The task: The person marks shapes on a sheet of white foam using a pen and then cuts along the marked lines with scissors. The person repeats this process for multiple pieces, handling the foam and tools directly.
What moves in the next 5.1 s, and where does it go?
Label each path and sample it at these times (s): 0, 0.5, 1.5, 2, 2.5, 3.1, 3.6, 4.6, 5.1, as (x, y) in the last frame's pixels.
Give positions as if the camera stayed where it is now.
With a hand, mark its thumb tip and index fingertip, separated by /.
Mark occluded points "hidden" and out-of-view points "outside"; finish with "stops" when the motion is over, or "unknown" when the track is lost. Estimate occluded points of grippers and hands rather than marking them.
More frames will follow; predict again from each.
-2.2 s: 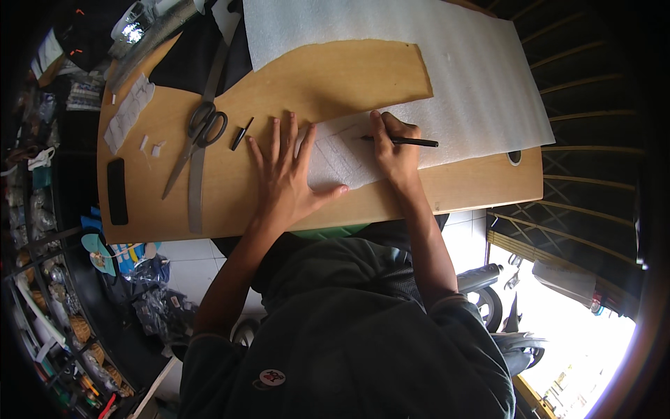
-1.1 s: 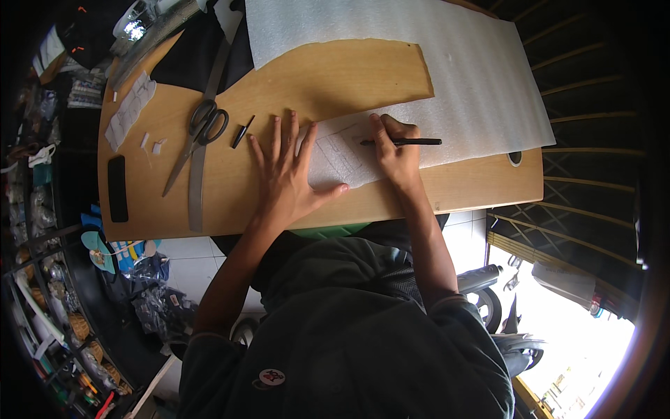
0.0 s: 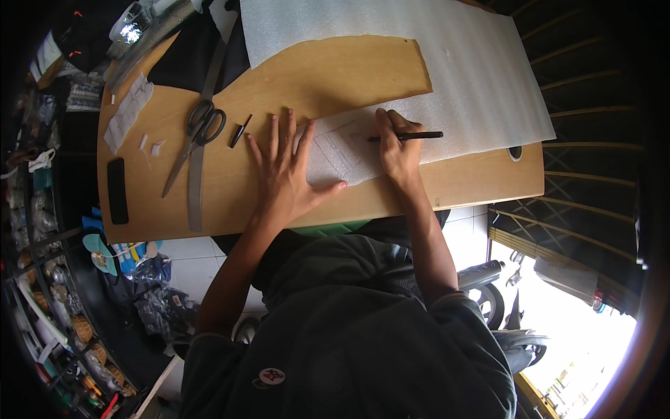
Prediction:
right hand: (377, 112)/(380, 130) (386, 115)/(387, 138) (374, 124)/(379, 140) (380, 118)/(382, 140) (380, 118)/(383, 139) (368, 128)/(374, 143) (370, 125)/(376, 144) (378, 119)/(383, 140) (373, 122)/(377, 143)

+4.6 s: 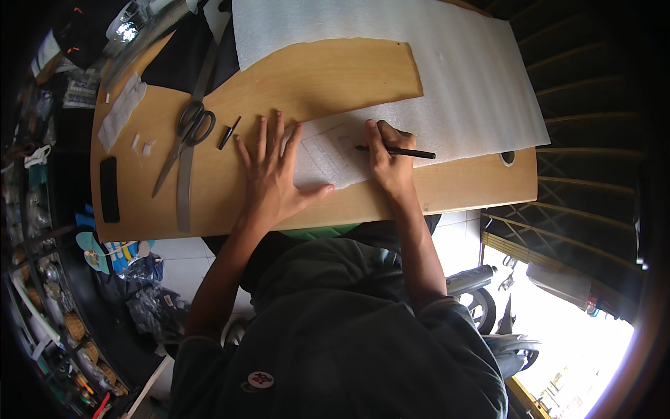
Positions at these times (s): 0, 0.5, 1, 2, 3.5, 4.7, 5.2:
black pen: (397, 151) (392, 151) (393, 150) (396, 165) (398, 159) (404, 148) (402, 151)
right hand: (367, 123)/(372, 144) (362, 126)/(366, 147) (367, 123)/(373, 144) (363, 141)/(369, 160) (374, 129)/(376, 150) (384, 124)/(378, 144) (380, 128)/(379, 150)

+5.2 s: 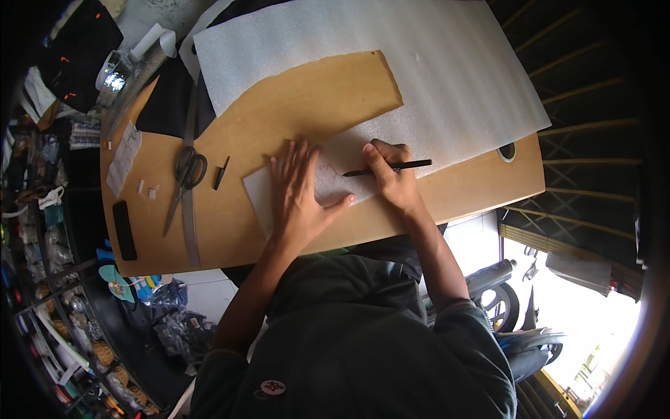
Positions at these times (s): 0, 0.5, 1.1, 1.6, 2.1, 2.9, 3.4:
right hand: (362, 148)/(366, 169) (358, 147)/(365, 169) (361, 149)/(368, 170) (363, 148)/(367, 167) (376, 138)/(376, 164) (369, 139)/(372, 160) (355, 146)/(362, 162)

